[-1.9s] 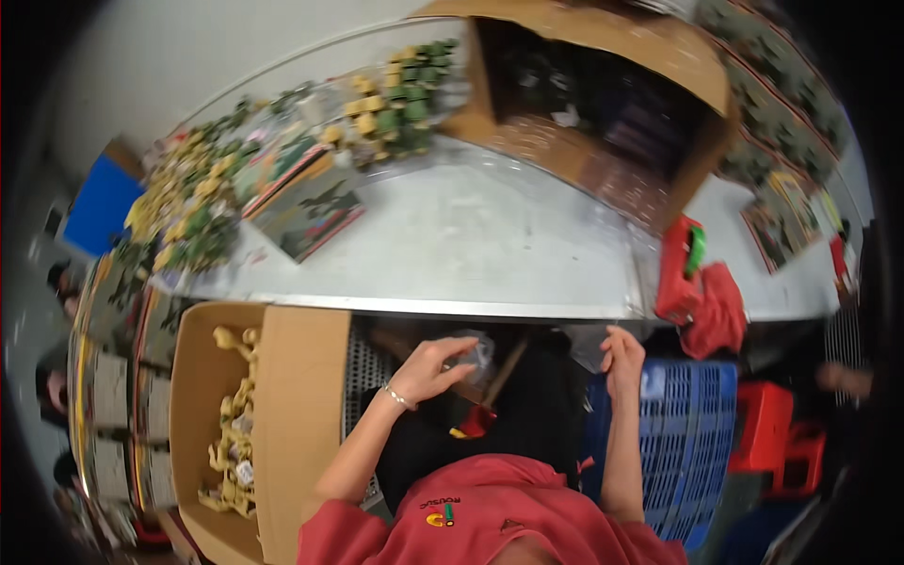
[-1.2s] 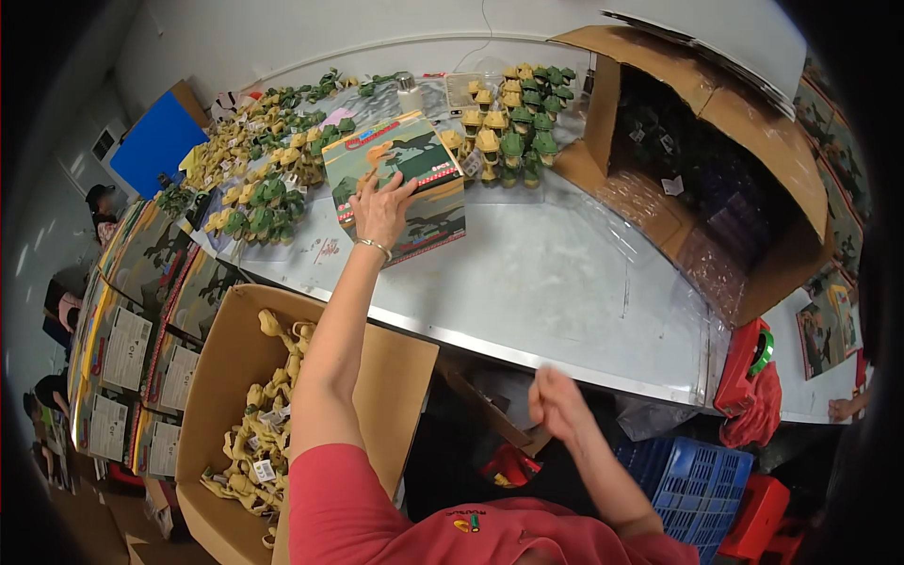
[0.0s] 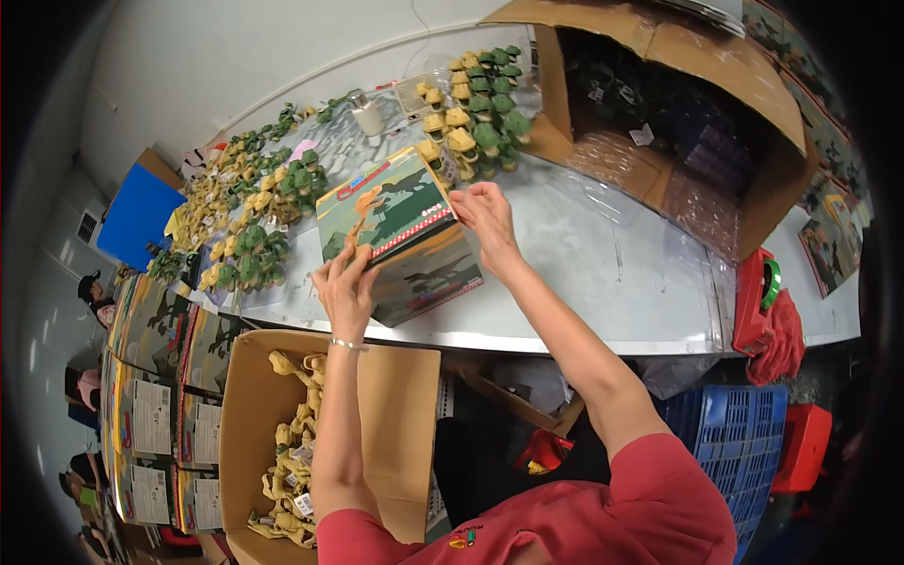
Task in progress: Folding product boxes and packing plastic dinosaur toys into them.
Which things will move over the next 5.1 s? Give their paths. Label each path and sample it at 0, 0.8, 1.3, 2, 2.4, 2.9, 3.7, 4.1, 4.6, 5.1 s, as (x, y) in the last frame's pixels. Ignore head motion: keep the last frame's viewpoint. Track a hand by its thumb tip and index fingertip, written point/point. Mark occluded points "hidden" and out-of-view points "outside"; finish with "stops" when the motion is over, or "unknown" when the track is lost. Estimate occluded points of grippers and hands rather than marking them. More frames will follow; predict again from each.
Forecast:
printed dinosaur product box: (398, 233) (430, 235) (431, 235) (433, 234) (418, 242) (422, 231) (358, 189) (353, 111) (364, 132) (366, 130)
left hand: (373, 270)/(368, 248) (429, 271)/(432, 244) (428, 270)/(441, 241) (446, 264)/(443, 243) (434, 258)/(423, 231) (362, 262)/(379, 263) (316, 248)/(323, 250) (321, 138)/(316, 154) (337, 163)/(333, 174) (341, 166)/(334, 176)
right hand: (464, 191)/(467, 192) (486, 245)/(498, 214) (451, 264)/(480, 220) (453, 267)/(496, 218) (512, 290)/(543, 251) (453, 198)/(479, 213) (418, 174)/(435, 167) (387, 95)/(405, 102) (367, 92)/(378, 84) (354, 117)/(367, 107)

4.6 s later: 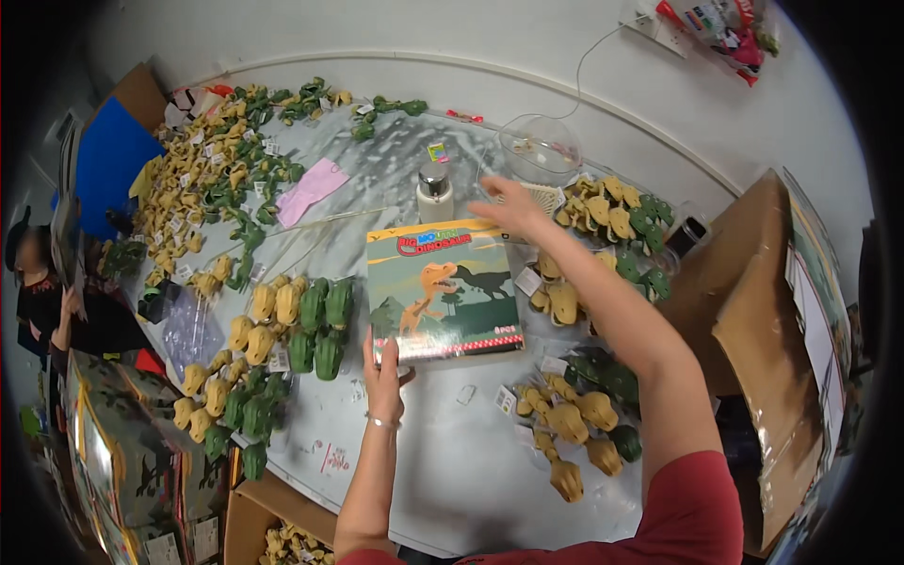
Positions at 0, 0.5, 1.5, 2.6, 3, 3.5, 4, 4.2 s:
printed dinosaur product box: (444, 290) (447, 289) (427, 203) (439, 167) stops
white bottle with silver cap: (435, 194) (442, 202) (527, 164) (535, 171) stops
printed dinosaur box with white flaps: hidden hidden hidden (827, 337) (827, 337) (831, 360) hidden hidden
left hand: (392, 343)/(376, 328) (398, 356)/(378, 339) (372, 241)/(360, 245) (422, 358)/(421, 342) (482, 480)/(476, 454) outside/(522, 549) unknown
right hand: (470, 209)/(486, 181) (421, 194)/(442, 173) (516, 165)/(532, 147) (841, 358)/(862, 337) (798, 384)/(820, 353) (808, 351)/(810, 349) unknown

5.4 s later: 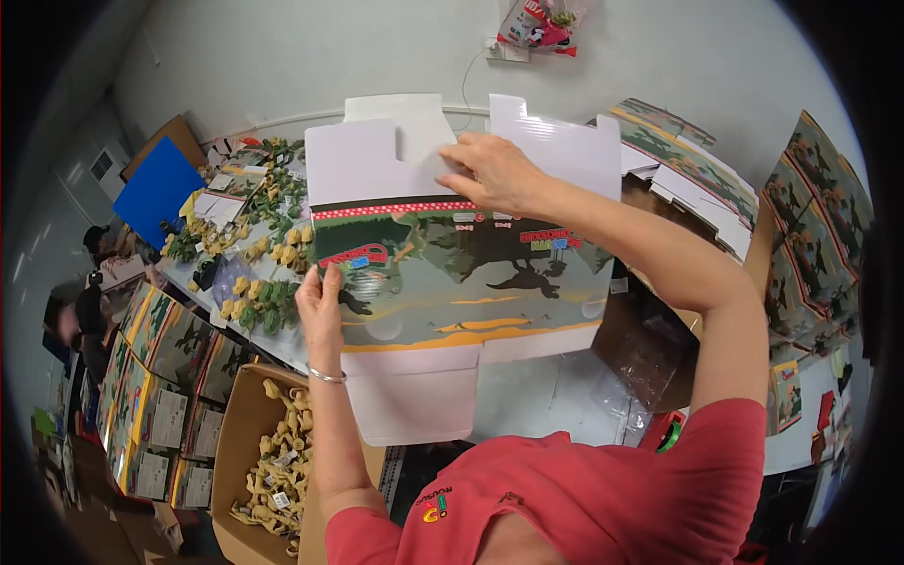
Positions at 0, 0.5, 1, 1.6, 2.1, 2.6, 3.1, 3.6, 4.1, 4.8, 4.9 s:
printed dinosaur box with white flaps: (459, 268) (482, 309) (455, 294) (434, 375) (412, 319) (422, 324) (408, 346) (416, 334) (385, 318) stops
left hand: (332, 263)/(342, 267) (357, 286)/(355, 262) (367, 274)/(333, 252) (328, 368)/(323, 358) (342, 322)/(338, 316) (383, 339)/(355, 303) (359, 381)/(353, 380) (353, 369)/(348, 358) (340, 339)/(336, 331) (384, 333)/(364, 315) (380, 334)/(363, 316)
right hand: (448, 189)/(449, 168) (405, 295)/(415, 286) (364, 281)/(412, 266) (532, 446)/(486, 395) (447, 334)/(417, 305) (431, 349)/(446, 334) (416, 371)/(428, 356) (487, 326)/(502, 302) (423, 293)/(439, 281) (400, 277)/(402, 241) (397, 272)/(397, 235)

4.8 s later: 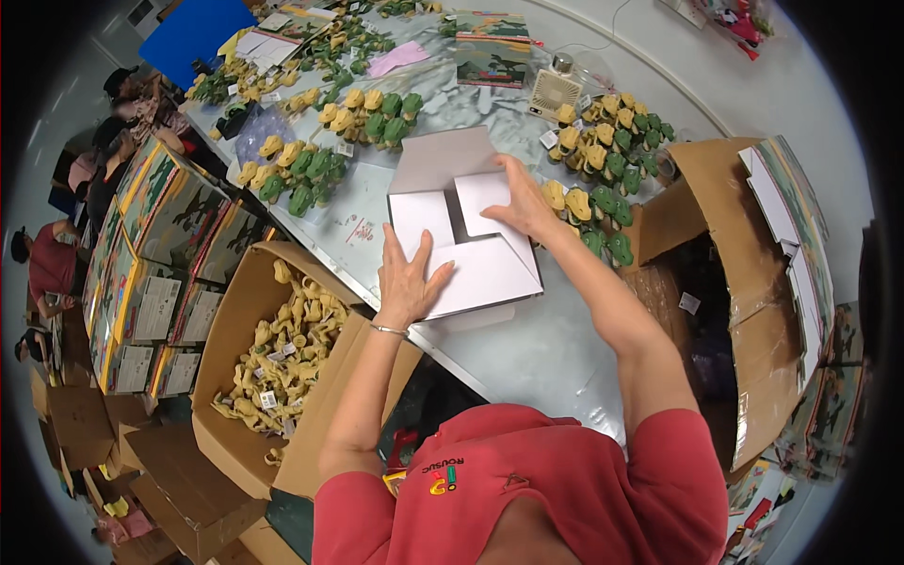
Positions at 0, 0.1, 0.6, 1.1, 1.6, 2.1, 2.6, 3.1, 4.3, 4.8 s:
printed dinosaur box with white flaps: (463, 240) (462, 247) (468, 264) (467, 274) (458, 272) (461, 271) (455, 274) (394, 287) (452, 260) (450, 241)
left hand: (447, 267)/(428, 234) (443, 266)/(427, 236) (434, 279)/(410, 240) (424, 263)/(408, 228) (405, 218)/(414, 199) (426, 264)/(415, 234) (399, 292)/(376, 278) (286, 316)/(302, 308) (432, 333)/(419, 312) (398, 308)/(401, 307)
right hand: (490, 201)/(509, 158) (490, 195)/(505, 148) (465, 235)/(451, 195) (530, 213)/(509, 199) (509, 245)/(472, 218) (465, 260)/(457, 199) (462, 236)/(466, 199) (574, 253)/(555, 253) (506, 120)/(507, 112) (538, 85)/(559, 72)

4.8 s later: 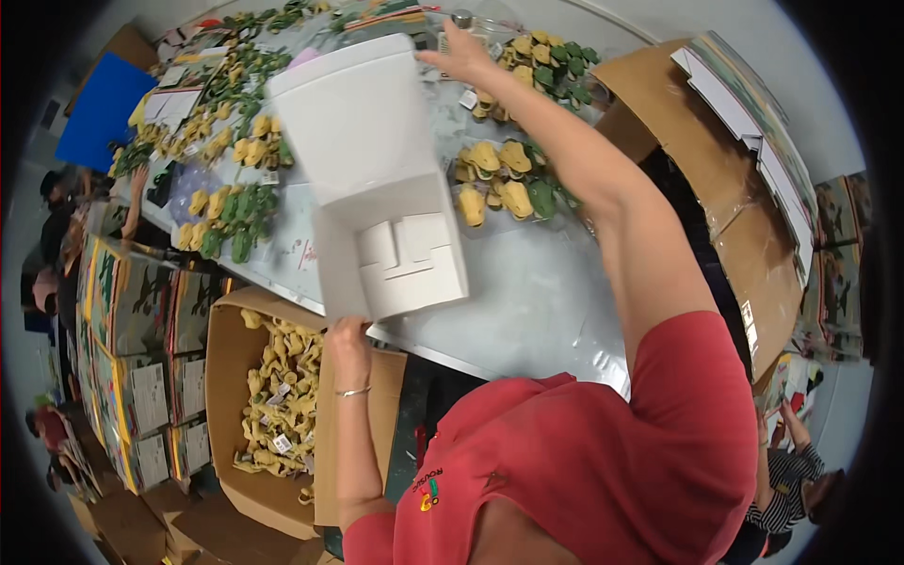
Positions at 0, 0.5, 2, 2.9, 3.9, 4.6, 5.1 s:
printed dinosaur box with white flaps: (388, 240) (382, 243) (347, 265) stops
tray of yellow and green toy dinosaurs: (511, 181) (511, 181) (497, 187) (496, 196) (558, 271) (331, 213) (339, 213)
left hand: (361, 325)/(363, 323) (385, 328)/(376, 317) (417, 196)/(426, 191) (457, 184)/(440, 163) (526, 234)/(516, 211) (253, 155)/(291, 153) (271, 181)/(299, 176)
right hand: (422, 51)/(441, 31) (559, 233)/(556, 229) (547, 146)/(527, 164) (534, 156)/(516, 176) (583, 229)/(563, 232) (392, 118)/(373, 139) (363, 142)/(347, 157)

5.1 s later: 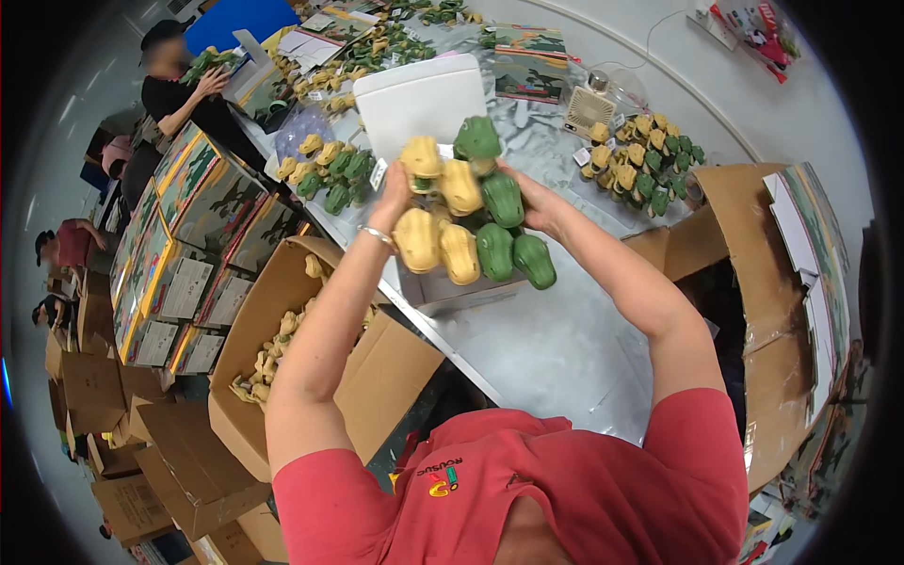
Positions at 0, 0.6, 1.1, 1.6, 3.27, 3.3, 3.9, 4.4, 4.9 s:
printed dinosaur box with white flaps: (449, 261) (449, 261) (449, 261) (449, 261) (464, 240) (468, 237) (479, 241) (479, 241) (469, 243)
tray of yellow and green toy dinosaurs: (468, 205) (499, 240) (497, 251) (485, 241) (479, 253) (479, 253) (495, 264) (496, 266) (479, 265)
left hand: (422, 151)/(445, 160) (440, 182)/(444, 186) (451, 206)/(477, 216) (427, 208)/(441, 219) (431, 250)/(426, 221) (428, 246)/(425, 220) (494, 221)/(486, 198) (500, 241)/(507, 232) (427, 241)/(411, 220)
right hand: (516, 159)/(495, 164) (511, 194)/(501, 199) (498, 229)/(506, 224) (494, 195)/(505, 203) (518, 195)/(526, 168) (518, 203)/(527, 178) (513, 229)/(514, 225) (521, 224)/(520, 216) (521, 233)/(511, 205)

